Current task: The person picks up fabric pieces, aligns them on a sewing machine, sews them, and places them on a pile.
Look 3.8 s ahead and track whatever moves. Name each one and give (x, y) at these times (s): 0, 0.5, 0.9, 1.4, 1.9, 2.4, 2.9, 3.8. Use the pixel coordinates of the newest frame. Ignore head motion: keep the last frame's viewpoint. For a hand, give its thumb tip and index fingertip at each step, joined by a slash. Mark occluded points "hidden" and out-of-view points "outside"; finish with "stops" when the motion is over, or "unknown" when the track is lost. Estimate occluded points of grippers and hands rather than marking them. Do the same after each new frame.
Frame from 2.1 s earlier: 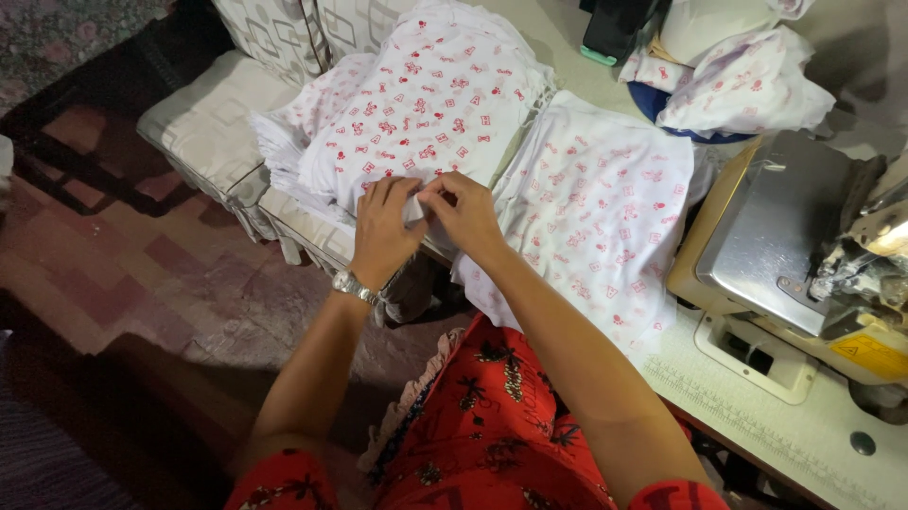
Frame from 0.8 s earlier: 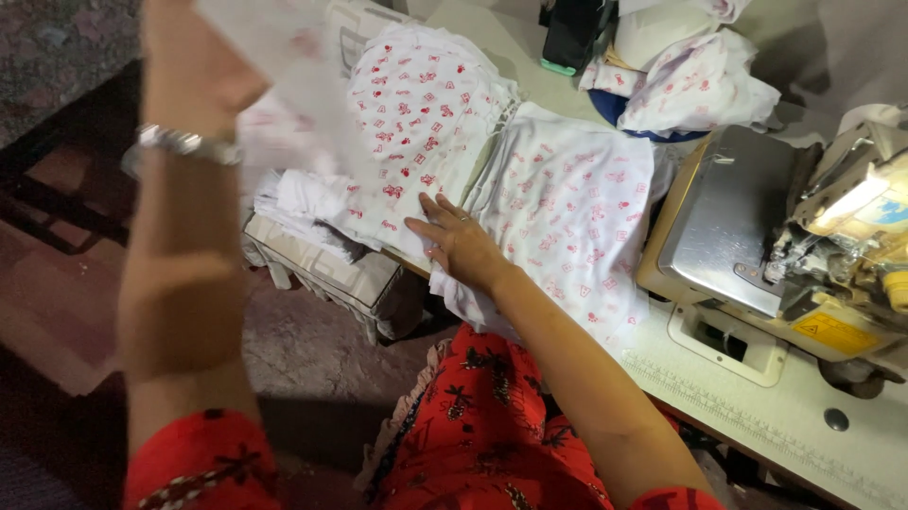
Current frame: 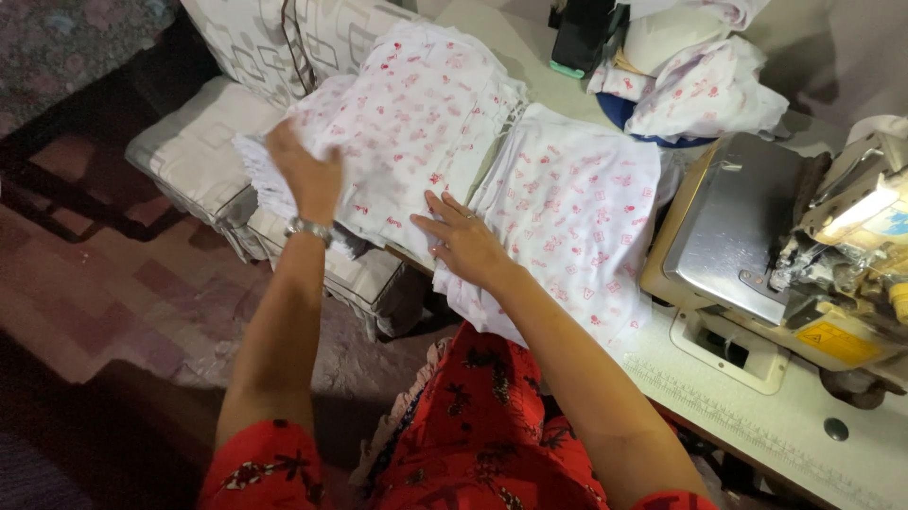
white fabric piece with red print: (404, 125) (397, 127) (394, 131) (397, 115) (395, 111) (392, 106) (396, 98) (398, 96)
left hand: (342, 151)/(299, 126) (388, 179)/(393, 171) (404, 217)/(409, 210) (392, 180)/(394, 178) (385, 166)/(386, 164) (418, 143)/(417, 120) (432, 131)/(435, 130) (453, 132)/(451, 128)
right hand: (433, 249)/(413, 222) (430, 237)/(424, 217) (445, 212)/(436, 199) (416, 198)/(420, 174) (424, 185)/(413, 178) (437, 152)/(427, 146) (436, 136)/(440, 130) (451, 125)/(452, 129)

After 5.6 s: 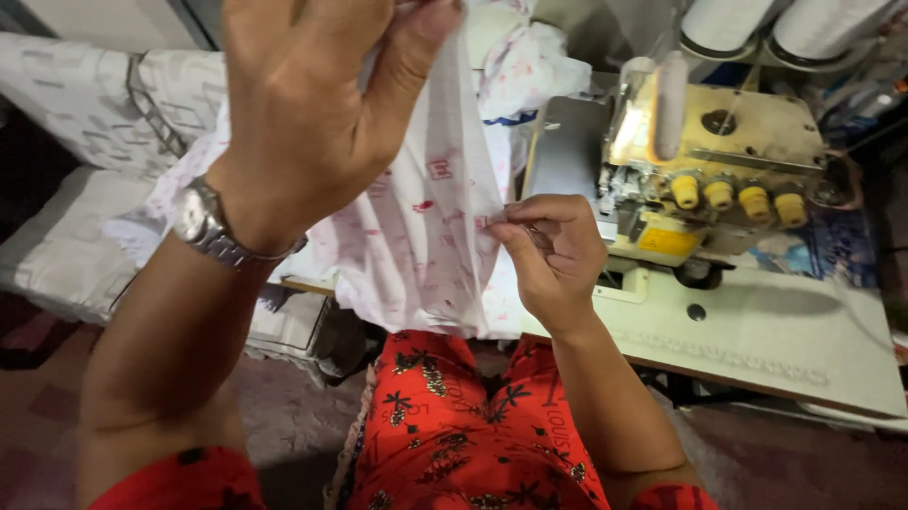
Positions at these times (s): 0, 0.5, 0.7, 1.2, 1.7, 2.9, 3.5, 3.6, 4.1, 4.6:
white fabric piece with red print: (414, 205) (438, 211) (443, 199) (522, 219) (496, 244) (539, 272) (552, 280) (553, 285) (562, 291) (557, 269)
right hand: (499, 223)/(521, 215) (471, 258)/(486, 240) (495, 267)/(504, 262) (660, 263)/(667, 265) (562, 388)/(565, 380) (581, 270)/(590, 272) (592, 291)/(607, 291) (590, 298)/(603, 297) (589, 303)/(600, 306) (593, 307)/(605, 311)

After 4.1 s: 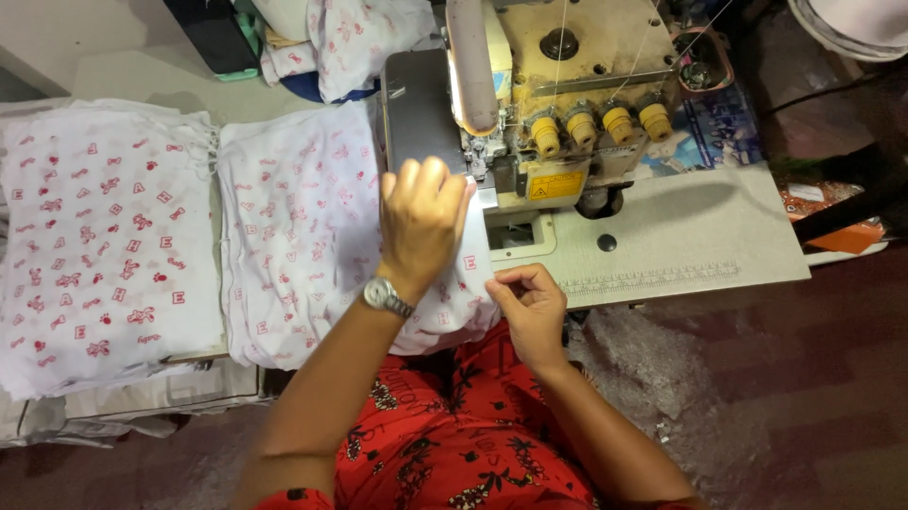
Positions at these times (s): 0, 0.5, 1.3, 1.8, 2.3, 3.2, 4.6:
white fabric piece with red print: (454, 280) (440, 260) (443, 259) (418, 270) (417, 261) (405, 270) (391, 287)
left hand: (471, 183)/(457, 192) (478, 222)/(478, 199) (467, 225)/(412, 153) (351, 267)/(353, 252) (432, 355)/(433, 340) (410, 359)/(405, 309) (354, 352)/(350, 333)
right hand: (490, 280)/(502, 278) (494, 283)/(507, 282) (474, 303)/(476, 286) (478, 357)/(471, 353) (470, 369)/(461, 361) (439, 327)/(413, 312) (412, 375)/(416, 371)

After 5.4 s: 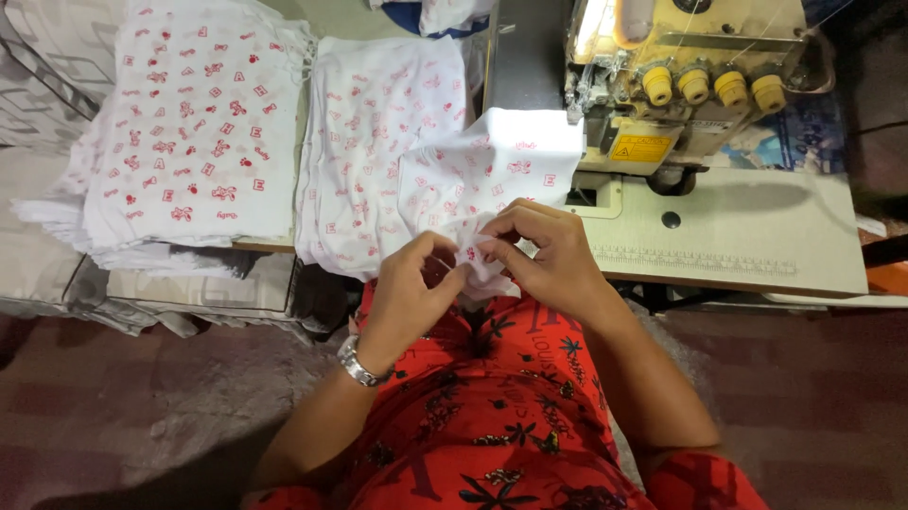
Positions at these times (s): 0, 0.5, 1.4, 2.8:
white fabric piece with red print: (485, 184) (485, 187) (482, 173) (465, 156)
left hand: (471, 271)/(460, 254) (433, 261)/(435, 245) (468, 212)/(451, 208) (461, 182)/(464, 171)
right hand: (477, 238)/(482, 243) (482, 239)/(487, 244) (479, 238)/(484, 240) (470, 185)/(479, 179)

